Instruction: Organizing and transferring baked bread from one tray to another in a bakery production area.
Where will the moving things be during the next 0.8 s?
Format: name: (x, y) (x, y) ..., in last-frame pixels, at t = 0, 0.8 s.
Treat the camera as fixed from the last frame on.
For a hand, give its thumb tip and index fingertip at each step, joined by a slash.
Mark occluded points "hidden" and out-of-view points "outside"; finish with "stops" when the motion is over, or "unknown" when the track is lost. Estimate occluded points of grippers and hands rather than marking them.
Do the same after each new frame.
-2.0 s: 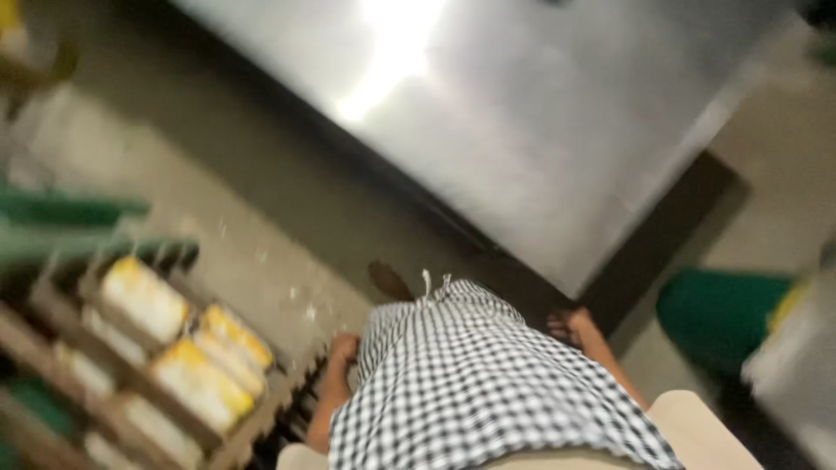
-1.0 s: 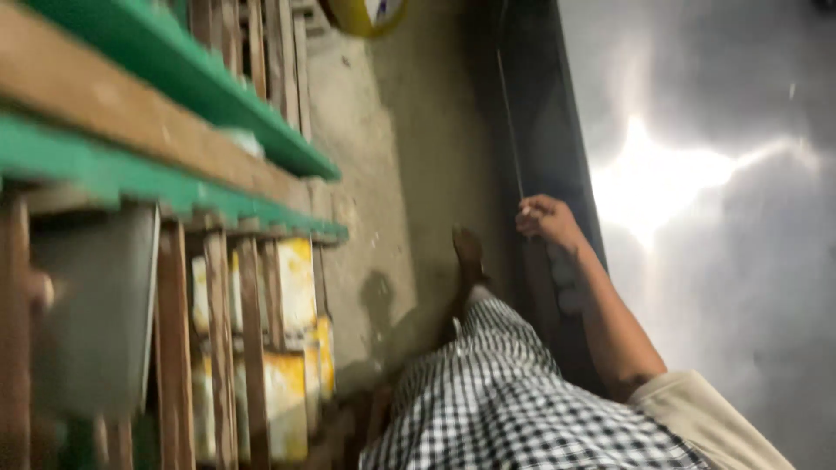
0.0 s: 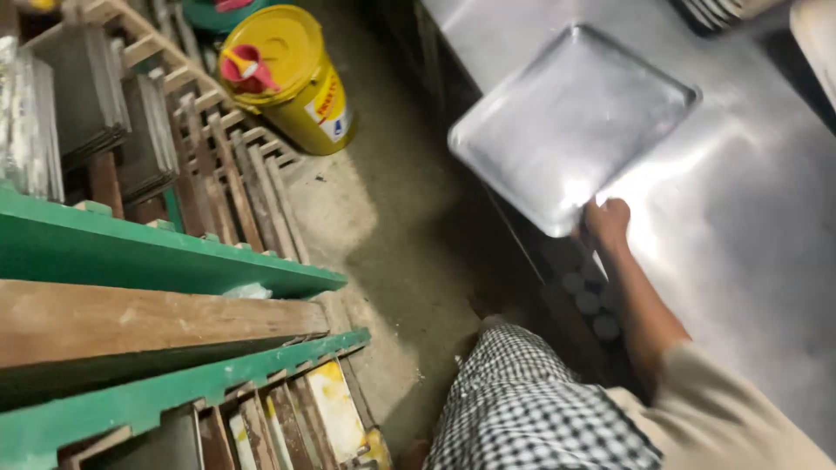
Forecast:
shiny rounded steel tray: (572, 128) outside
left hand: (426, 454)/(427, 456) outside
right hand: (588, 193)/(593, 217) outside

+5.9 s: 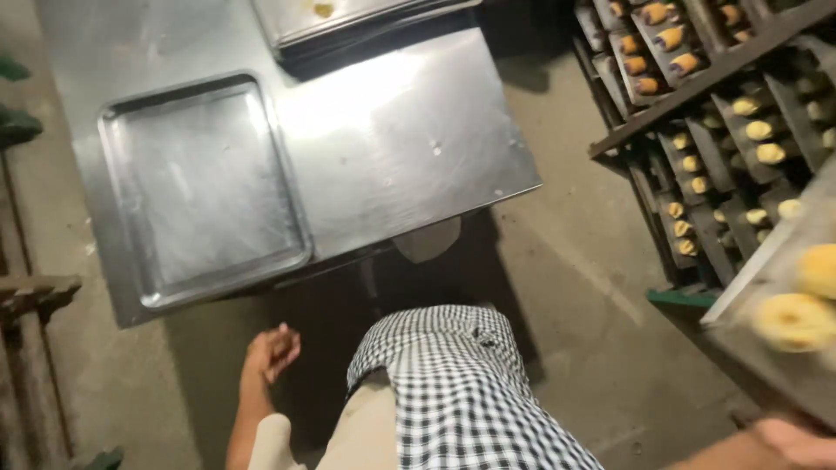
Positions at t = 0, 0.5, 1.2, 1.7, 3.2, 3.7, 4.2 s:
shiny rounded steel tray: (204, 191) (204, 191) (183, 194) (161, 194) (155, 170) stops
light aluminum baking tray of buns: (803, 307) (532, 200) (390, 174) (363, 174) (375, 174) stops
left hand: (287, 325)/(289, 328) (250, 280)/(260, 286) (220, 289)/(233, 293) (171, 299)/(183, 304) unknown
right hand: outside (562, 314)/(560, 279) (416, 266)/(423, 250) (389, 268)/(399, 251) outside unknown

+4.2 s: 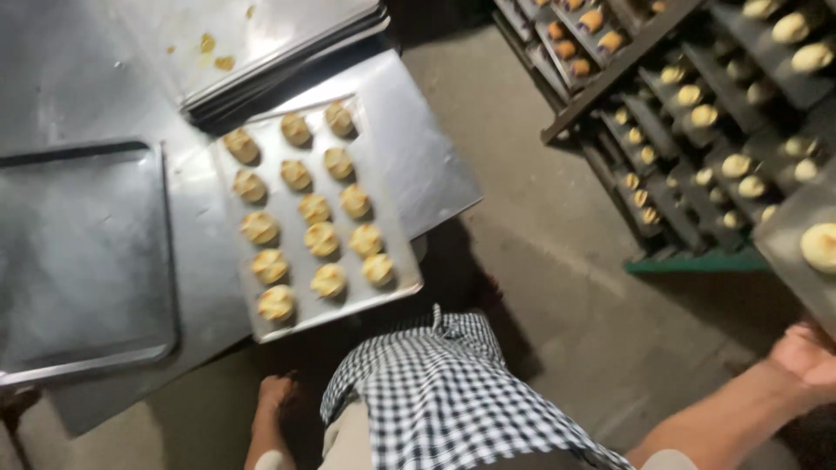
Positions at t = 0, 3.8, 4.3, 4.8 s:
brown-stained baking tray of buns: (810, 248) hidden (592, 207) (366, 192)
round golden bun: hidden hidden (521, 261) (332, 257)
round golden bun: hidden hidden (587, 288) (378, 248)
round golden bun: hidden hidden (517, 212) (316, 224)
round golden bun: hidden hidden (665, 333) (435, 246)
round golden bun: hidden hidden (593, 233) (370, 210)
round golden bun: hidden hidden (513, 157) (298, 185)
round golden bun: hidden hidden (593, 177) (350, 171)

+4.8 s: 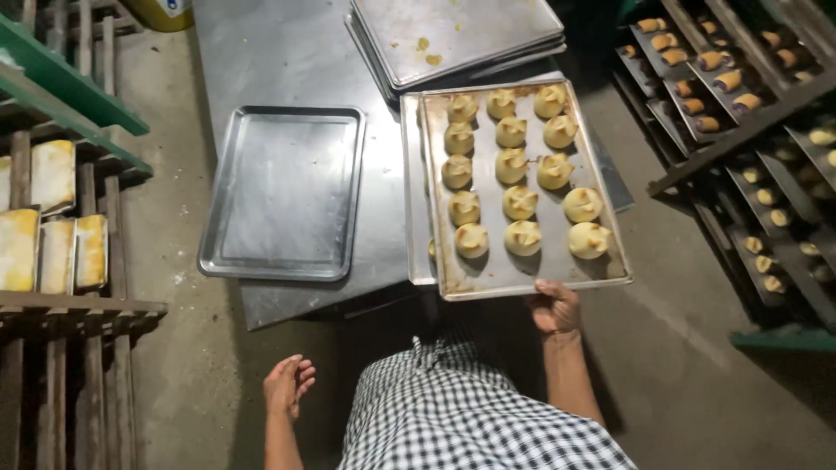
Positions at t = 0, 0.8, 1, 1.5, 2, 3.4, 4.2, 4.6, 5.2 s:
shiny rounded steel tray: (285, 193) (293, 180) (290, 174) (286, 130) (307, 94) (299, 88) stops
light aluminum baking tray of buns: (421, 189) (421, 189) (417, 194) (404, 208) (319, 170) (308, 169) (316, 152) stops
brown-stained baking tray of buns: (520, 187) (502, 165) (499, 172) (495, 204) (384, 242) (378, 268) (322, 219) (338, 219) (338, 219)
round golden bun: (472, 240) (477, 227) (475, 238) (458, 268) (332, 260) (312, 250) (250, 191) (248, 192) (246, 68)
round golden bun: (522, 238) (519, 223) (516, 234) (499, 269) (338, 286) (314, 284) (256, 229) (240, 215) (228, 191)
round golden bun: (464, 208) (470, 195) (467, 205) (458, 233) (353, 235) (343, 234) (277, 178) stops
round golden bun: (588, 240) (569, 223) (565, 230) (549, 274) (354, 331) (328, 346) (259, 280) (270, 288) (270, 288)
round golden bun: (520, 202) (515, 189) (512, 199) (504, 233) (367, 265) (353, 278) (287, 218) (294, 219) (294, 219)
round golden bun: (457, 171) (458, 154) (455, 164) (454, 187) (375, 197) (376, 208) (316, 160) stops
round golden bun: (511, 166) (507, 152) (504, 160) (502, 191) (388, 229) (387, 254) (325, 203) (332, 205) (332, 205)
left hand: (295, 357)/(300, 355) (254, 266)/(266, 274) (247, 249)/(255, 256) (221, 189)/(221, 196) (218, 108)/(212, 108) (224, 97)/(227, 97) (199, 181)/(226, 154) (218, 196)/(239, 168) (235, 69)/(239, 44)
right hand: (546, 284)/(549, 284) (557, 296)/(565, 289) (540, 279)/(539, 263) (498, 304)/(493, 295) (312, 311)/(325, 305) (274, 301)/(289, 296) (245, 349)/(245, 353) (208, 218)/(231, 201) (201, 175)/(233, 171)

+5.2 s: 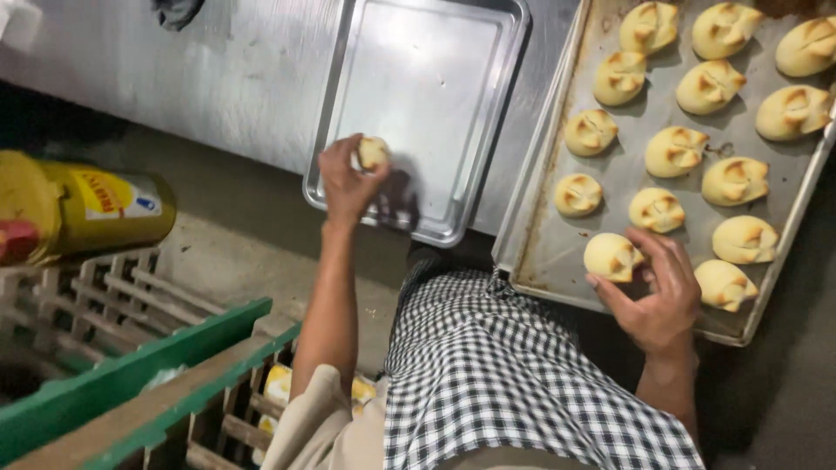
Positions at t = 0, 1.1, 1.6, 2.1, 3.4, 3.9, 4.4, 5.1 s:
round golden bun: (370, 154) (378, 14) (376, 11) (365, 10) stops
round golden bun: (611, 257) (425, 47) (406, 16) (398, 14) stops
round golden bun: (577, 195) (577, 195) (577, 195) (577, 195) (435, 28) (438, 21) (437, 18) (430, 17)
round golden bun: (722, 283) (722, 283) (722, 283) (722, 283) (693, 284) (482, 64) (467, 23) (463, 21)
left hand: (387, 164)/(363, 137) (366, 26)/outside (361, 22)/outside (420, 114)/(403, 79) (436, 53)/(431, 3) (420, 33)/outside (414, 20)/outside (599, 184)/(611, 109)
right hand: (587, 275)/(620, 233) (397, 50)/(416, 18) (384, 27)/outside (436, 230)/(433, 209) (656, 278)/(711, 265) (450, 67)/(480, 31) (439, 50)/(470, 2) (652, 237)/(733, 221)

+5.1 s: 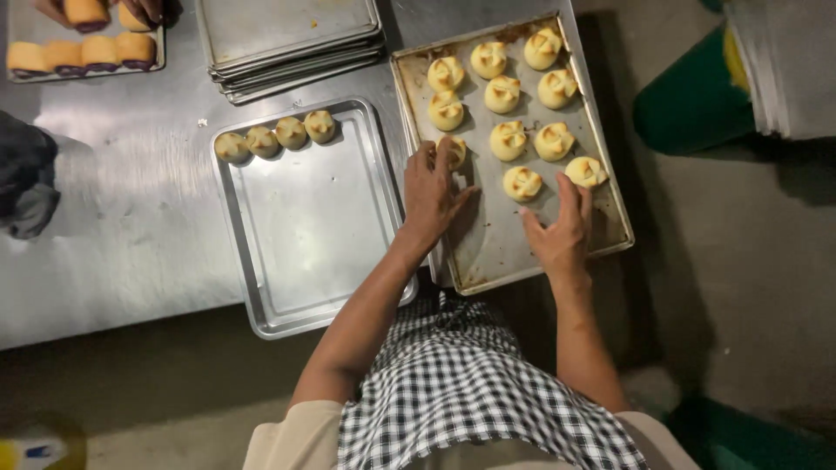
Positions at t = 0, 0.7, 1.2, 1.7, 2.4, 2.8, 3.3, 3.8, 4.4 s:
round golden bun: (522, 183) (402, 188) (334, 122) (341, 120) stops
round golden bun: (452, 151) (452, 151) (452, 151) (452, 151) (416, 175) (245, 199) (203, 181) (196, 180) (229, 175)
round golden bun: (508, 140) (508, 140) (508, 140) (508, 140) (500, 144) (479, 148) (254, 180) (235, 173) (260, 170)
left hand: (470, 193)/(447, 141) (251, 319)/(224, 314) (237, 324)/(229, 311) (286, 258)/(269, 238) (427, 199)/(406, 162) (264, 211)/(229, 186) (224, 197)/(184, 170) (226, 195)/(187, 169) (444, 140)/(415, 94)
right hand: (527, 211)/(562, 175) (390, 202)/(397, 165) (324, 138)/(316, 107) (437, 206)/(433, 186) (494, 167)/(511, 116) (456, 164)/(477, 127) (253, 196)/(257, 157) (257, 196)/(256, 158) (508, 215)/(512, 194)

